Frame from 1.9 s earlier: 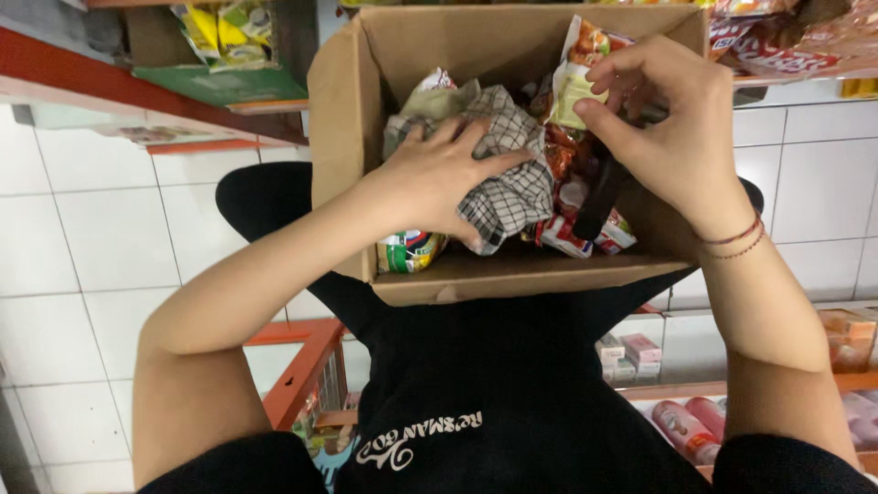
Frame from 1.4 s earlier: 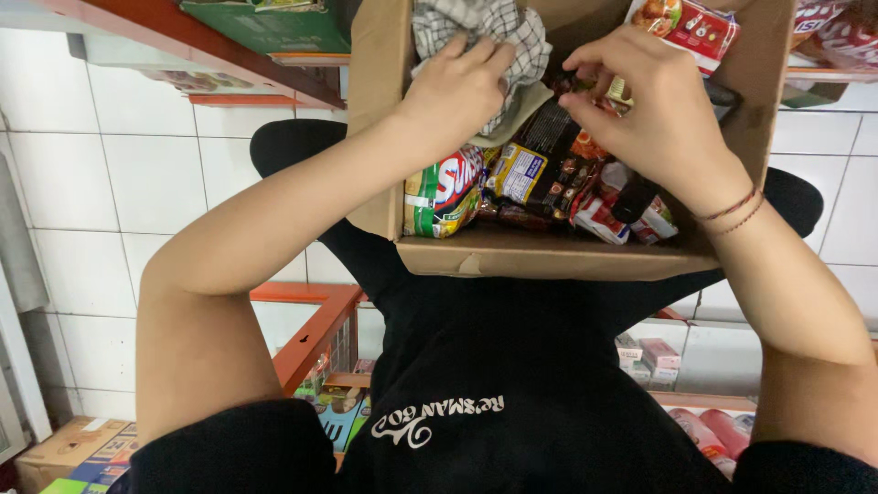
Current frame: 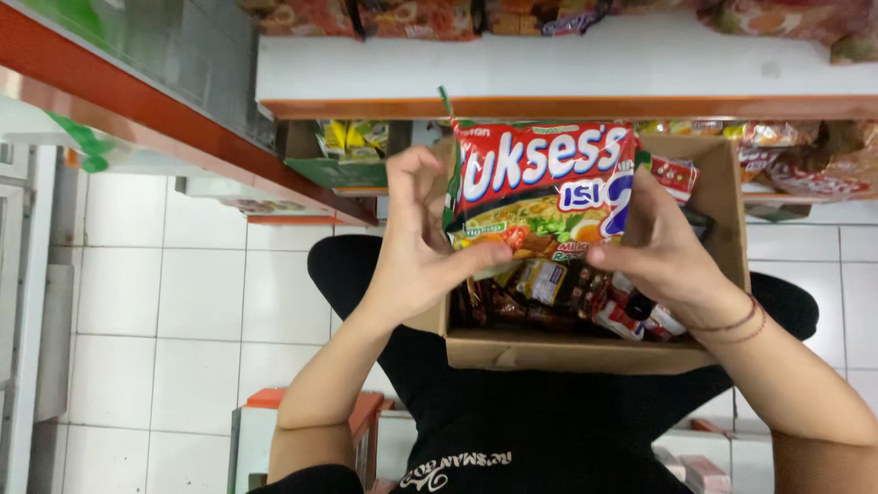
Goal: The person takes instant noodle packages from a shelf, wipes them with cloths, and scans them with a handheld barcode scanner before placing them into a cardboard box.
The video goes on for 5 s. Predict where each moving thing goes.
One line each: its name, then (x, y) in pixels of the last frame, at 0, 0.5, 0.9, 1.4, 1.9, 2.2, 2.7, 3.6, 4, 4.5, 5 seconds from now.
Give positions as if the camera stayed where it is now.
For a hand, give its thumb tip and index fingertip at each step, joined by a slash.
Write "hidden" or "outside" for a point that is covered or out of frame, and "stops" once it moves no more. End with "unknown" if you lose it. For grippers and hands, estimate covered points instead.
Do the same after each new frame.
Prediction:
checkered cloth: hidden (531, 183) (531, 183) (531, 183) (531, 183) (531, 183) (531, 183) (480, 194) (478, 233) (506, 263) (506, 263)
olive green cloth: (515, 256) (515, 256) (515, 256) (515, 256) (515, 256) (515, 256) (515, 256) (515, 256) (515, 256) (529, 200) (616, 158)
red and green Sukses's noodle packet: (543, 189) outside outside hidden outside outside hidden hidden hidden hidden hidden
black and orange Sedaap noodle packet: (551, 285) (551, 285) (551, 285) (551, 285) (551, 285) (551, 285) (551, 285) (538, 248) (550, 231) (615, 201) (666, 214)
left hand: (512, 249)/(448, 159) (530, 29)/outside unknown
right hand: (583, 250)/(592, 161) outside outside outside unknown

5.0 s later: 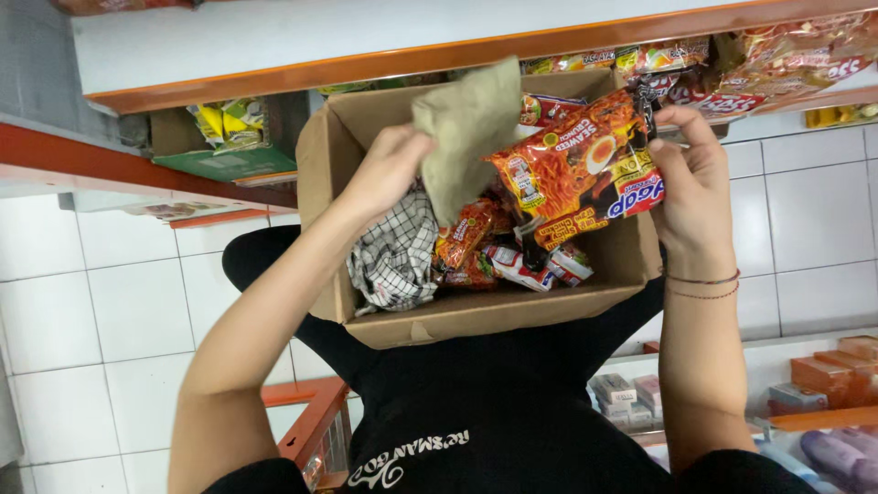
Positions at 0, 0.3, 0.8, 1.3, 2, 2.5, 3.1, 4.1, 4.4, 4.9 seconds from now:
olive green cloth: (466, 130) (415, 149) (416, 206) (466, 259) (520, 250) (511, 284) (368, 207) (526, 205) (533, 206) (543, 225)
black and orange Sedaap noodle packet: (583, 167) (538, 173) (542, 197) (607, 191) (455, 104) (576, 122) (506, 171) hidden hidden (572, 119)
left hand: (438, 135)/(457, 139) (408, 140)/(448, 126) (424, 210)/(439, 177) (526, 252)/(523, 173) (544, 257)/(545, 174) (503, 286)/(549, 260) (471, 258)/(457, 202) (540, 244)/(548, 172) (539, 230)/(574, 182) (525, 245)/(583, 242)
right hand: (652, 146)/(659, 121) (608, 138)/(596, 118) (632, 189)/(590, 134) (604, 200)/(550, 162) (564, 176)/(513, 145) (706, 124)/(624, 85) (637, 147)/(637, 65) (586, 184)/(527, 151) (612, 167)/(541, 122) (700, 113)/(630, 80)

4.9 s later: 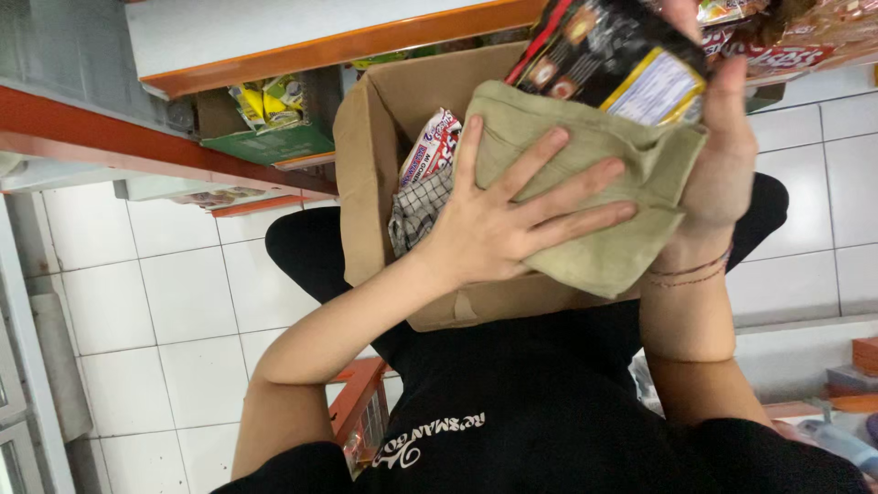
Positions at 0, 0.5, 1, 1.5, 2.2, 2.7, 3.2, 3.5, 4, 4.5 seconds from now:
checkered cloth: (418, 213) (418, 213) (428, 251) (447, 189) (511, 153) (492, 225) (400, 150) (428, 217) (542, 241) (598, 196)
olive green cloth: (583, 185) (537, 136) (586, 109) stops
black and orange Sedaap noodle packet: (617, 69) (738, 102) (702, 107) (641, 117) (588, 135) (619, 100) (564, 135) (574, 109) (584, 95) (516, 70)
left hand: (561, 211)/(624, 204) (538, 149)/(541, 117) (453, 261)/(476, 197) (417, 216)/(461, 187) (543, 225)/(549, 134) (511, 229)/(520, 226) (469, 225)/(482, 173) (494, 226)/(470, 173) (520, 234)/(571, 245) (594, 239)/(590, 174)
right hand: (757, 64)/(679, 31) (858, 92)/(809, 60) (783, 103)/(753, 88) (684, 118)/(671, 87) (644, 150)/(543, 136) (769, 81)/(680, 40) (620, 151)/(606, 95) (588, 136)/(597, 69) (682, 94)/(599, 69) (662, 135)/(584, 119)

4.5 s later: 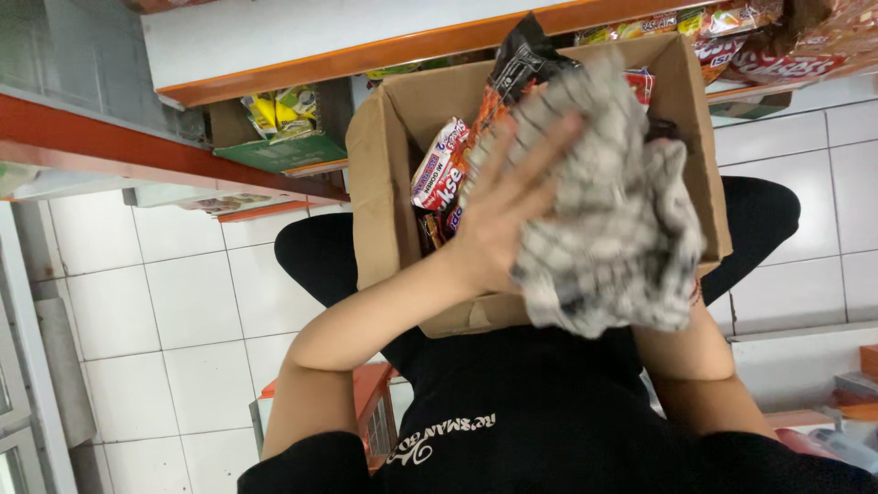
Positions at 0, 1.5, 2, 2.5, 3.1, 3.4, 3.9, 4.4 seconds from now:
checkered cloth: (597, 206) (440, 176) stops
black and orange Sedaap noodle packet: (519, 82) (625, 131) (649, 145) (710, 132) (800, 135) (822, 132) (728, 90) (740, 82)
black barcode scanner: (579, 194) (579, 194) (579, 194) (579, 194) (627, 148) (605, 125) (595, 207) (609, 239)
left hand: (595, 247)/(590, 184) (531, 198)/(581, 151) (544, 108)/(552, 76) (579, 70)/(600, 58) (590, 215)/(634, 129) (524, 191)/(549, 96) (580, 275)/(578, 234) (583, 280)/(572, 219)
right hand: (661, 145)/(584, 129) (710, 127)/(638, 83) (765, 129)/(725, 152) (784, 177)/(735, 129) (839, 166)/(824, 133) (847, 176)/(829, 137) (723, 114)/(730, 83) (752, 97)/(751, 73)

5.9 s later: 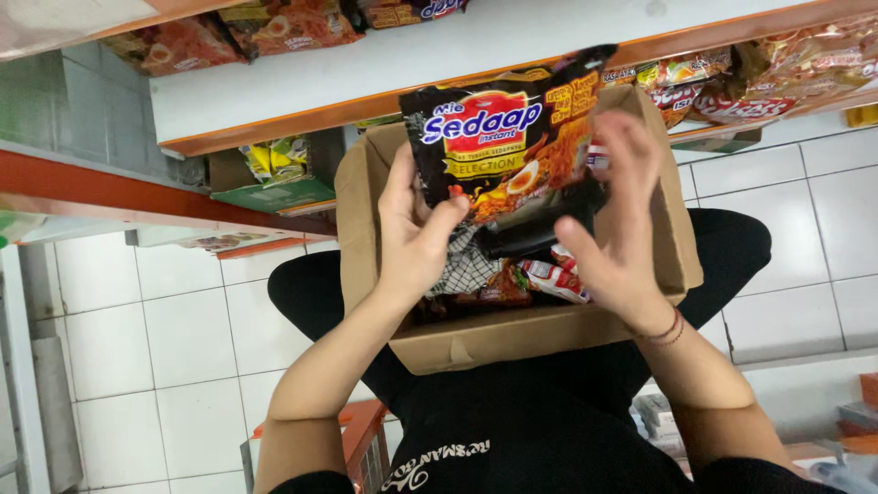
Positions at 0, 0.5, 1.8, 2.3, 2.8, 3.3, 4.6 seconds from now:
black and orange Sedaap noodle packet: (505, 141) (457, 73) (419, 28) stops
white and red Sedaap noodle packet: (564, 125) (564, 125) (564, 125) (564, 125) (603, 118) (643, 138) outside
left hand: (467, 195)/(444, 132) (402, 117)/(385, 83) (395, 90)/(388, 71) (540, 151)/(507, 155) (586, 171)/(564, 161) (580, 168)/(585, 107) (598, 7)/outside
right hand: (561, 217)/(593, 125) (503, 114)/(520, 45) (522, 57)/(538, 12) (638, 150)/(655, 131) (610, 175)/(607, 143) (659, 180)/(663, 129) outside

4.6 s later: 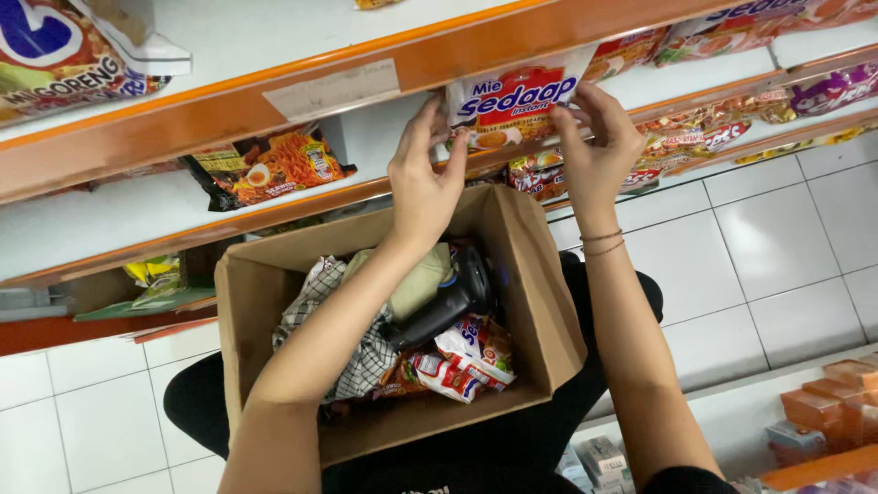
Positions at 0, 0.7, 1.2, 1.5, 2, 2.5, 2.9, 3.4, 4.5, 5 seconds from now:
olive green cloth: (416, 279) (416, 279) (416, 279) (416, 279) (416, 279) (416, 279) (430, 275) (411, 335) (339, 353) (382, 420)
white and red Sedaap noodle packet: (514, 103) (527, 98) hidden hidden hidden hidden hidden (482, 199) (482, 199) hidden
white and red Sedaap goreng noodle packet: (477, 350) (477, 350) (477, 350) (487, 389) (460, 428) (523, 377) (543, 308) (483, 340) (387, 406) (449, 335)
left hand: (466, 133)/(439, 97) (474, 163)/(455, 133) (475, 329)/(473, 281) (461, 373)/(469, 359) (468, 375)/(469, 374) (463, 270)/(463, 251) (424, 311)/(458, 270) (416, 389)/(412, 328) (391, 413)/(346, 338) (389, 481)/(385, 403)
right hand: (555, 107)/(577, 84) (552, 120)/(587, 80) (526, 288)/(534, 279) (480, 359)/(480, 336) (518, 335)/(501, 316) (582, 369)/(516, 323) (610, 283)/(577, 245) (518, 344)/(525, 284) (459, 340)/(400, 294) (577, 298)/(512, 248)

